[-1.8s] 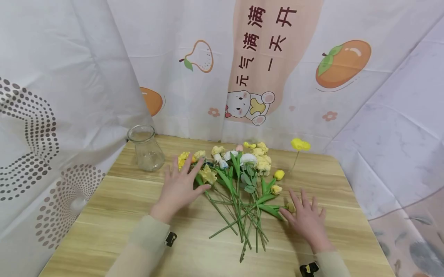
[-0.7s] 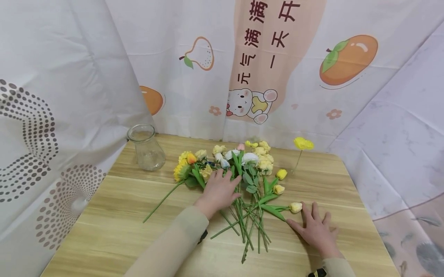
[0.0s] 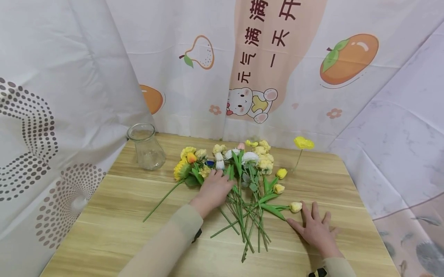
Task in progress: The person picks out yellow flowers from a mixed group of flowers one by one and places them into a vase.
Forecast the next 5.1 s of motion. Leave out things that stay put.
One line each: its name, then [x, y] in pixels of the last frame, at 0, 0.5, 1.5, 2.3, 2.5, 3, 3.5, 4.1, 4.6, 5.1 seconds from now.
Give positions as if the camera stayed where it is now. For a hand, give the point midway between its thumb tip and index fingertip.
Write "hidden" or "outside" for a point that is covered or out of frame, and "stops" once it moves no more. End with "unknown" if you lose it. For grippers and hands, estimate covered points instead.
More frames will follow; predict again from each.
yellow carnation: [189, 153] [199, 167] [193, 163] [202, 145] [210, 141] [195, 119] [180, 105] [156, 120] [162, 123] [162, 123]
pale yellow ruffled flower: [205, 172] [205, 172] [205, 172] [205, 172] [205, 172] [205, 172] [205, 172] [205, 172] [205, 172] [198, 184]
left hand: [234, 188] [222, 196] [183, 193] [167, 153] [171, 145] [169, 132] [156, 127] [149, 135] [182, 170] [212, 195]

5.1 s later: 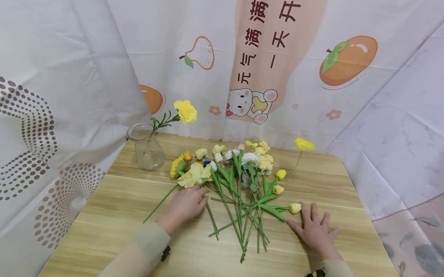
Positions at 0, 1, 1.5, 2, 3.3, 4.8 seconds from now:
pale yellow ruffled flower: [198, 184] [194, 179] [194, 173] [190, 166] [160, 134] [136, 137]
left hand: [211, 195] [198, 193] [192, 184] [180, 168] [154, 132] [161, 160]

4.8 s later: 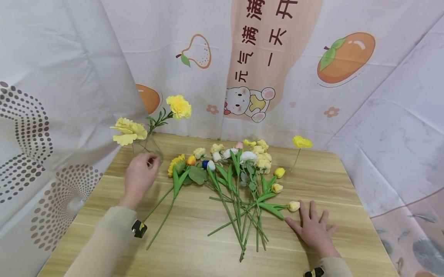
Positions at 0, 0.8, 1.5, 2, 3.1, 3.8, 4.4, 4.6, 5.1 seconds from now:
orange-yellow tulip: [178, 185] [178, 184] [177, 184] [177, 176] [191, 168] [197, 166] [191, 147] [188, 144] [172, 131]
left hand: [159, 160] [178, 199] [173, 203] [171, 195] [174, 169] [182, 154] [179, 140] [176, 137] [166, 131]

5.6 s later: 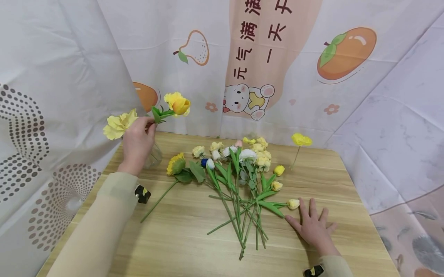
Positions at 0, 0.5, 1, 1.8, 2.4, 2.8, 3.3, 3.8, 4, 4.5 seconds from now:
orange-yellow tulip: [158, 117] [152, 118] [150, 125] stops
left hand: [155, 122] [143, 129] [146, 152] [172, 190] [174, 193] [173, 192] [175, 188] [179, 186] stops

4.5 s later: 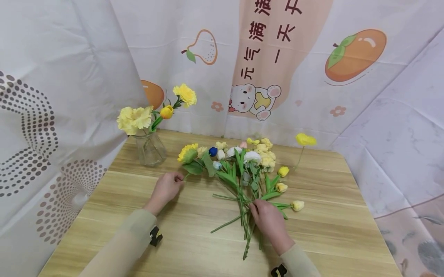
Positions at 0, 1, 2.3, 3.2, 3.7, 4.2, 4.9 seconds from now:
sunflower: [188, 174] [184, 176] [200, 162] [202, 149] [180, 127] [155, 121] [155, 125]
blue tulip: [212, 157] [212, 157] [196, 165] [191, 169] stops
left hand: [185, 182] [223, 187] [197, 174] [185, 146] [171, 130] [152, 128] [144, 138]
right hand: [257, 210] [264, 212] [312, 214] [309, 216] unknown

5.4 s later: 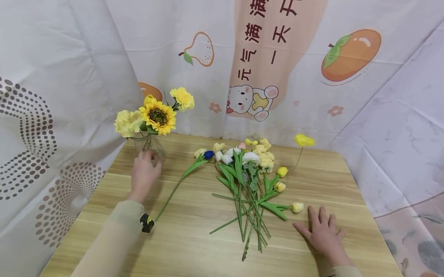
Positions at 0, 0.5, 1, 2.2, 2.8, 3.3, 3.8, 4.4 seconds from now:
blue tulip: [188, 171] [188, 171] [184, 160] [164, 165] stops
pair of white tulips: [230, 174] [230, 174] [230, 174] [228, 176] [209, 188] [205, 188] [193, 185] [188, 182]
pink tulip: [239, 163] [239, 163] [239, 163] [239, 163] [239, 163] [239, 165] [239, 165] [203, 176]
left hand: [160, 158] [184, 186] [179, 179] [196, 187] [211, 197] [217, 206] [200, 201] [197, 193]

